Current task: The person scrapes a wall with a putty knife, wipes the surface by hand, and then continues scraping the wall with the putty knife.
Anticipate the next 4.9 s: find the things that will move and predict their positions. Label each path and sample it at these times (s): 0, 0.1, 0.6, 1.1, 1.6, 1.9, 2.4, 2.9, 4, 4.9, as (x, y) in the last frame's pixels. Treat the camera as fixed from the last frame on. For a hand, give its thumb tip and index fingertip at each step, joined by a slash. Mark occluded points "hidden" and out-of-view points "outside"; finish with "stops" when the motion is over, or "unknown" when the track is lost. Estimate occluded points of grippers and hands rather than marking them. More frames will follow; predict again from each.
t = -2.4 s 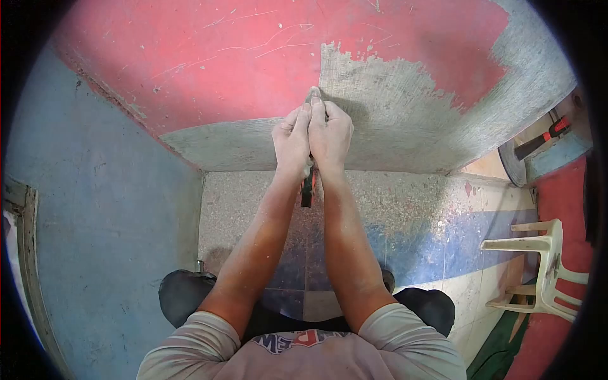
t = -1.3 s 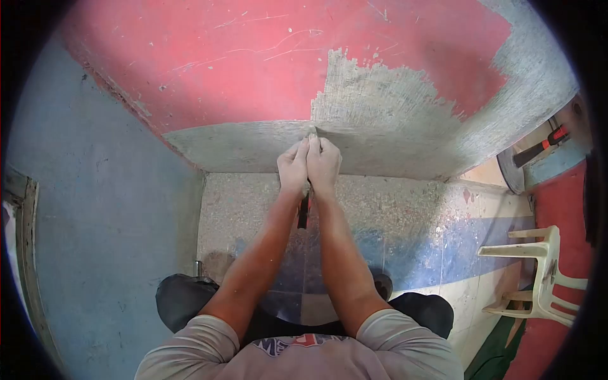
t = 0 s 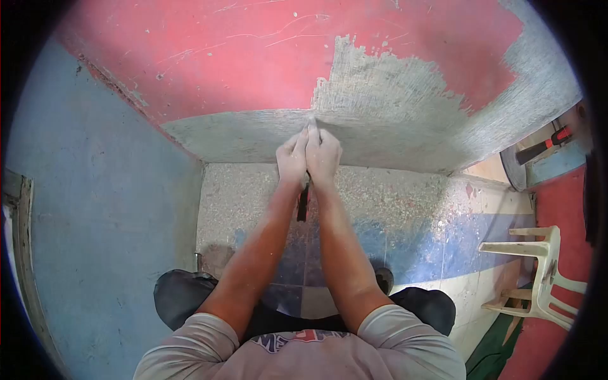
putty knife with red and black handle: (307, 177) (307, 175) (308, 176) (308, 168) (312, 159) (314, 161) (301, 177) (303, 170) (303, 161) (306, 159)
left hand: (305, 133)/(312, 132) (304, 132)/(313, 131) (305, 131)/(313, 131) (306, 119)/(317, 123) (309, 112)/(318, 111) (311, 116)/(320, 114) (299, 135)/(308, 135) (302, 124)/(310, 125) (298, 116)/(307, 117) (301, 116)/(311, 116)
right hand: (313, 124)/(315, 138) (314, 125)/(315, 138) (314, 124)/(313, 133) (319, 114)/(314, 128) (322, 103)/(320, 117) (322, 108)/(320, 121) (309, 127)/(308, 140) (311, 117)/(310, 130) (309, 106)/(310, 120) (313, 109)/(312, 121)

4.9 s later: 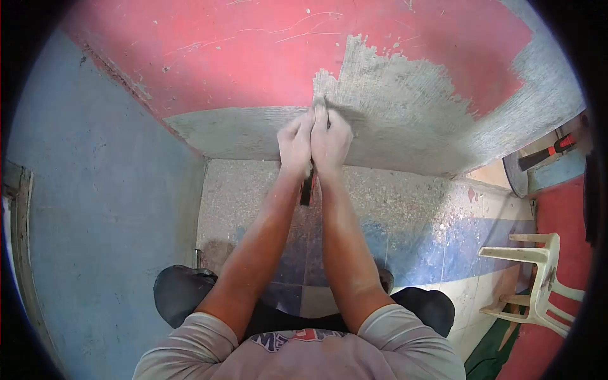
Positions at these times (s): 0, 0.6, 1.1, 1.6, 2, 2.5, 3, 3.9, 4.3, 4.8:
putty knife with red and black handle: (312, 158) (302, 168) (304, 157) (306, 149) (304, 164) (300, 159) (299, 157) (298, 159) (298, 172) (295, 163)
left hand: (308, 114)/(318, 115) (301, 126)/(309, 124) (300, 113)/(308, 112) (303, 102)/(316, 104) (302, 119)/(310, 119) (298, 113)/(307, 113) (297, 111)/(307, 111) (297, 112)/(306, 112) (297, 127)/(305, 129) (293, 120)/(301, 119)
right hand: (321, 108)/(319, 120) (313, 118)/(310, 130) (313, 101)/(311, 114) (317, 91)/(316, 105) (314, 111)/(312, 122) (310, 102)/(309, 115) (310, 100)/(308, 112) (309, 103)/(309, 115) (308, 121)/(304, 133) (305, 112)/(303, 122)

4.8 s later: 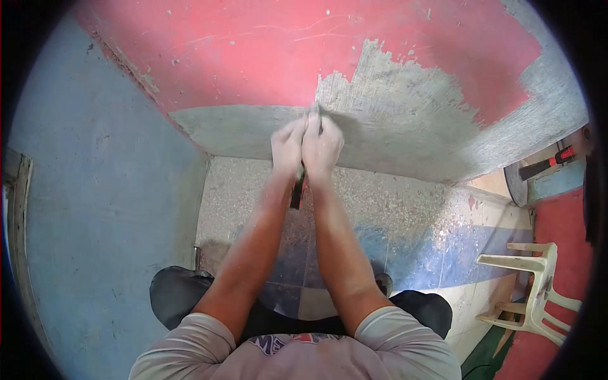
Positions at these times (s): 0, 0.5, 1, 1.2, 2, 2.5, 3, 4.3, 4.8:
putty knife with red and black handle: (302, 164) (302, 158) (303, 152) (301, 171) (302, 149) (298, 163) (300, 169) (302, 138) (299, 143)
left hand: (303, 121)/(310, 120) (302, 114)/(312, 115) (304, 105)/(315, 104) (302, 128)/(310, 126) (302, 104)/(311, 104) (298, 123)/(306, 122) (300, 126)/(308, 128) (301, 92)/(308, 87) (296, 96)/(305, 93)
right hand: (316, 113)/(313, 123) (315, 104)/(311, 117) (318, 96)/(314, 109) (313, 121)/(310, 132) (316, 93)/(313, 106) (309, 113)/(307, 127) (310, 121)/(308, 131) (314, 81)/(309, 96) (313, 87)/(307, 103)

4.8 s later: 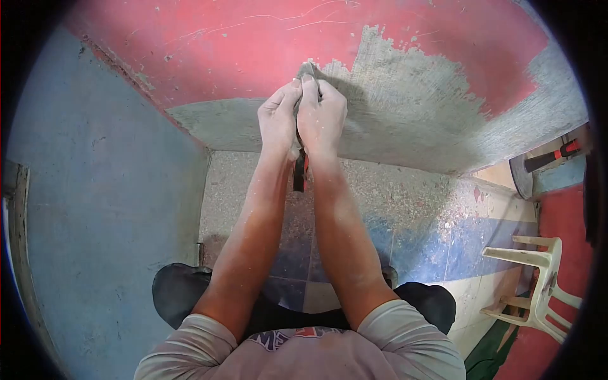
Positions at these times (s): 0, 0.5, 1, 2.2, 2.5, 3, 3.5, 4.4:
putty knife with red and black handle: (298, 136) (306, 132) (310, 139) (313, 162) (297, 160) (336, 163) (338, 157) (341, 163)
left hand: (294, 87)/(303, 84) (307, 81)/(315, 79) (311, 89)/(319, 86) (300, 130)/(309, 127) (289, 130)/(299, 131) (338, 118)/(347, 126) (337, 110)/(346, 118) (343, 113)/(351, 121)
right hand: (311, 77)/(306, 94) (323, 74)/(316, 96) (326, 82)/(320, 100) (354, 98)/(387, 88) (360, 118)/(390, 123) (351, 120)/(348, 119) (354, 107)/(351, 109) (356, 113)/(354, 115)

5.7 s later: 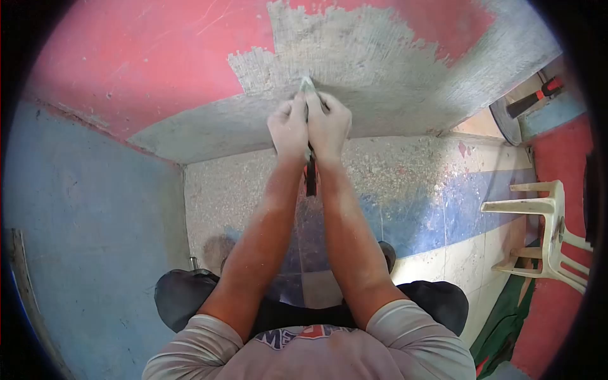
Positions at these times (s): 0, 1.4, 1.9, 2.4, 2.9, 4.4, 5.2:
putty knife with red and black handle: (310, 145) (344, 133) (347, 126) (347, 138) (349, 131) (327, 132) (259, 159)
left hand: (299, 96)/(310, 106) (336, 84)/(346, 96) (339, 77)/(350, 92) (342, 91)/(350, 104) (345, 90)/(352, 102) (318, 96)/(329, 107) (251, 131)/(254, 126)
right hand: (312, 92)/(313, 94) (352, 83)/(349, 86) (355, 74)/(354, 78) (356, 90)/(353, 93) (355, 88)/(351, 90) (332, 91)/(331, 94) (260, 127)/(255, 123)

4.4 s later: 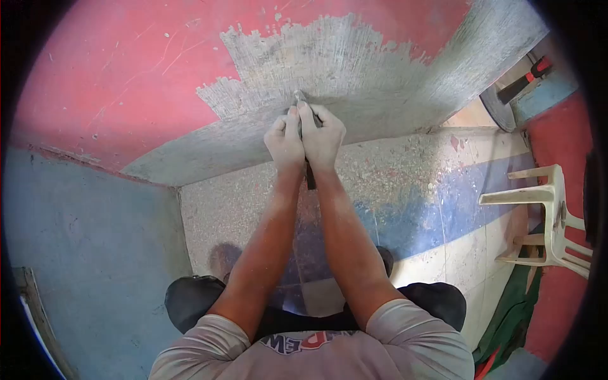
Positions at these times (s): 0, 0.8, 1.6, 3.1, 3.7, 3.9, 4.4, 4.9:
putty knife with red and black handle: (305, 150) (240, 185) (238, 173) (216, 167) (232, 184) (210, 164) stops
left hand: (292, 114)/(304, 124) (229, 158)/(232, 153) (223, 141)/(231, 133) (198, 124)/(205, 117) (215, 139)/(221, 133) (192, 120)/(200, 112) (189, 117)/(197, 109) (194, 120)/(201, 113)
right hand: (305, 108)/(306, 110) (237, 154)/(233, 150) (228, 137)/(228, 137) (205, 118)/(205, 123) (221, 136)/(221, 138) (195, 112)/(196, 116) stops

